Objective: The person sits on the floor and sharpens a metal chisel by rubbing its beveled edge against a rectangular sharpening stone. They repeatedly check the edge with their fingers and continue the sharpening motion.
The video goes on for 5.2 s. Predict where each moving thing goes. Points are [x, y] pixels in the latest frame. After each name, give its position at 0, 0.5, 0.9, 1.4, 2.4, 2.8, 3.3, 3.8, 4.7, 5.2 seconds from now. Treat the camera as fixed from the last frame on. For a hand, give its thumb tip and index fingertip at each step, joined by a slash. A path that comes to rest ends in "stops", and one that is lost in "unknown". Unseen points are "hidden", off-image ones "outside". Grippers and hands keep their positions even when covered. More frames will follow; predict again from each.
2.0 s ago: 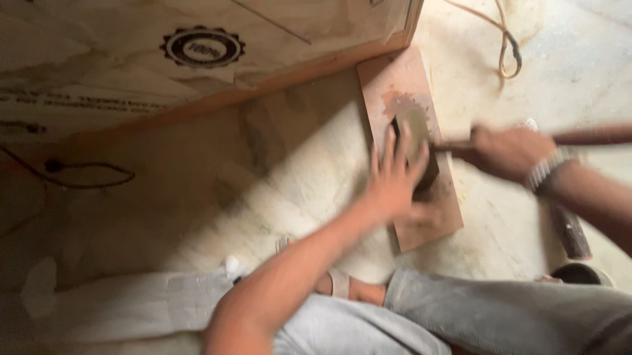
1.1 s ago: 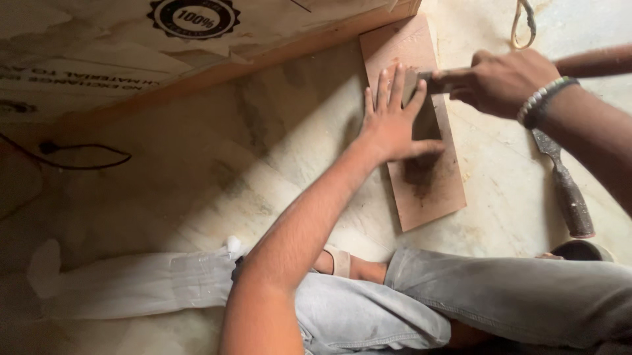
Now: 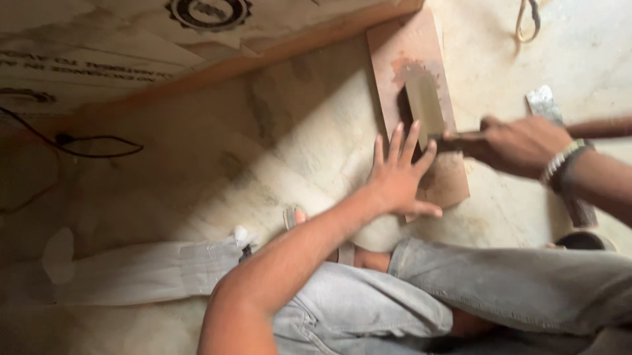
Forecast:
wide metal chisel with reddish-brown wooden handle: [528, 136] [529, 135] [539, 143] [546, 102] [464, 274] [456, 263] [457, 265] [455, 269] [472, 258] [471, 276]
left hand: [439, 212]/[429, 135] [432, 210]/[428, 131] [435, 214]/[431, 133] [442, 190]/[433, 108] [435, 219]/[460, 193] [429, 207]/[442, 176] [430, 212]/[439, 182] [433, 196]/[431, 194] [404, 171]/[419, 195] [455, 239]/[468, 205]
right hand: [466, 154]/[441, 135] [458, 151]/[446, 131] [466, 156]/[449, 135] [468, 123]/[454, 107] [470, 216]/[436, 235] [457, 210]/[429, 231] [459, 217]/[419, 228] [450, 226]/[413, 233] [485, 206]/[445, 221] [481, 220]/[440, 240]

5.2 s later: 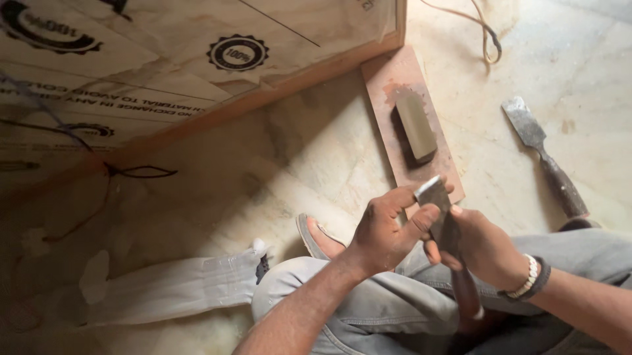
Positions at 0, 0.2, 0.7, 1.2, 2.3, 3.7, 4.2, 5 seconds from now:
wide metal chisel with reddish-brown wooden handle: [452, 248] [440, 241] [430, 232] [440, 231] [441, 240] [446, 245] [457, 260] [461, 258]
left hand: [433, 209]/[441, 186] [427, 189]/[441, 184] [428, 185]/[434, 182] [446, 193]/[440, 194] [449, 202]/[448, 194] [446, 205]/[448, 204] [468, 219]/[471, 217] [473, 228]/[476, 229]
right hand: [457, 207]/[427, 229] [446, 202]/[420, 213] [444, 178]/[432, 178] [438, 180]/[438, 193] [448, 176]/[439, 178] [455, 187]/[442, 175] [460, 194]/[450, 189] [464, 190]/[451, 193]

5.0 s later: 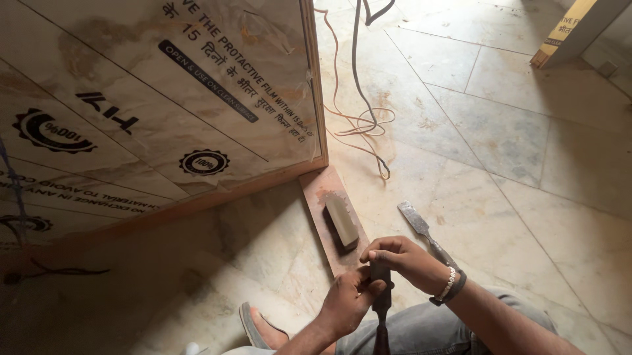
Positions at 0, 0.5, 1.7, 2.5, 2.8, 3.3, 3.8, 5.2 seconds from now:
wide metal chisel with reddish-brown wooden handle: [381, 312] [384, 311] [372, 301] [378, 302] [381, 308] [370, 299] [403, 212] [383, 212]
left hand: [383, 281]/[386, 283] [383, 284]/[388, 284] [366, 262]/[375, 264] [375, 264]/[382, 263] [376, 270]/[381, 269] [360, 257]/[362, 258] [342, 240]/[334, 228] [373, 217]/[361, 200]
right hand: [371, 253]/[364, 259] [374, 254]/[371, 258] [372, 255]/[362, 240] [376, 247]/[365, 243] [379, 248]/[369, 245] [369, 255]/[353, 270] [361, 222]/[352, 212] [367, 230]/[365, 227]

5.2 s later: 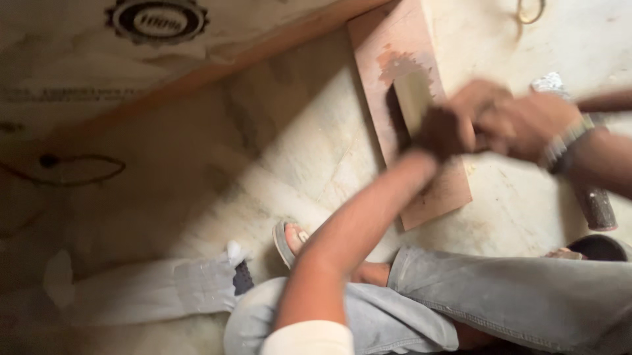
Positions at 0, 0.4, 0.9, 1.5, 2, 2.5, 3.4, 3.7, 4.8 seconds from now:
wide metal chisel with reddish-brown wooden handle: [533, 113] [529, 102] [531, 60] [537, 111] [538, 133] [534, 135] [555, 65] [525, 188] [494, 232]
left hand: [509, 129]/[496, 90] [504, 119]/[495, 85] [490, 96]/[489, 70] [488, 115]/[486, 87] [490, 127]/[488, 107] [484, 122]/[481, 96] [478, 52]/[466, 1] [308, 164]/[334, 137] [427, 198]/[435, 175]
right hand: [487, 134]/[486, 126] [481, 123]/[480, 121] [476, 104]/[474, 99] [478, 129]/[473, 126] [480, 136]/[476, 134] [470, 137]/[461, 131] [460, 75]/[487, 68] [485, 159]/[481, 181] [470, 182]/[446, 208]

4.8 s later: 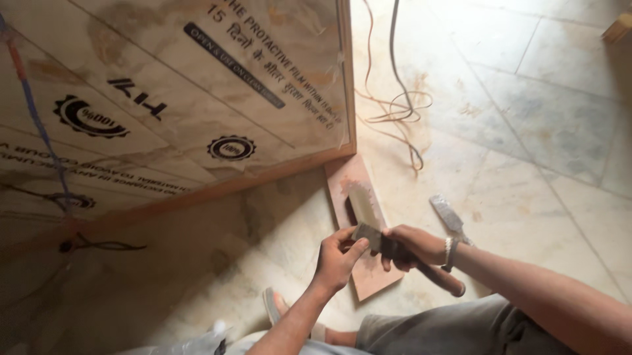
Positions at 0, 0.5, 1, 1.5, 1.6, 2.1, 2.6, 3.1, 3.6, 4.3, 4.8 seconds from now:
wide metal chisel with reddish-brown wooden handle: [407, 259] [411, 258] [414, 257] [414, 256] [414, 256] [417, 257] stops
left hand: [365, 242]/[367, 230] [362, 244]/[363, 228] [360, 246]/[358, 238] [361, 243]/[355, 238] [360, 244]/[354, 239] [361, 243]/[355, 242] [360, 241]/[353, 242] [357, 238]/[356, 240] [358, 238]/[356, 239] [360, 240]/[357, 237] [360, 240]/[359, 234]

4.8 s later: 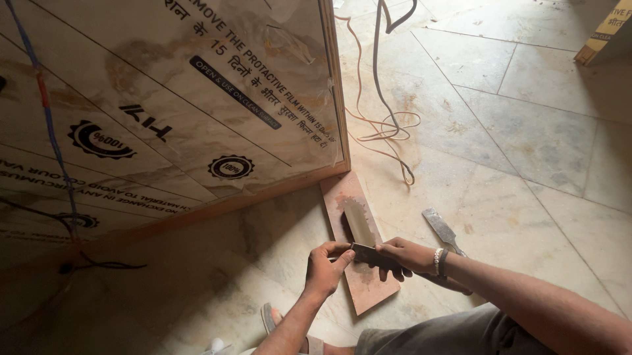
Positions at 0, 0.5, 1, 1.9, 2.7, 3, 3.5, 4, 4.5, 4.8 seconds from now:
wide metal chisel with reddish-brown wooden handle: [410, 269] [409, 268] [407, 269] [405, 266] [413, 249] [412, 253] [407, 265] [406, 266] [405, 265] [409, 263]
left hand: [352, 253]/[351, 248] [354, 253]/[355, 249] [355, 254]/[355, 251] [354, 247]/[350, 249] [342, 239]/[342, 249] [341, 240]/[338, 251] [352, 247]/[354, 247] stops
right hand: [377, 247]/[375, 266] [376, 250]/[376, 269] [376, 251]/[376, 269] [374, 248]/[375, 268] [389, 223]/[378, 242] [385, 227]/[383, 249] [377, 244]/[376, 263] [377, 247]/[376, 267] [376, 248]/[375, 267] [381, 242]/[378, 260]

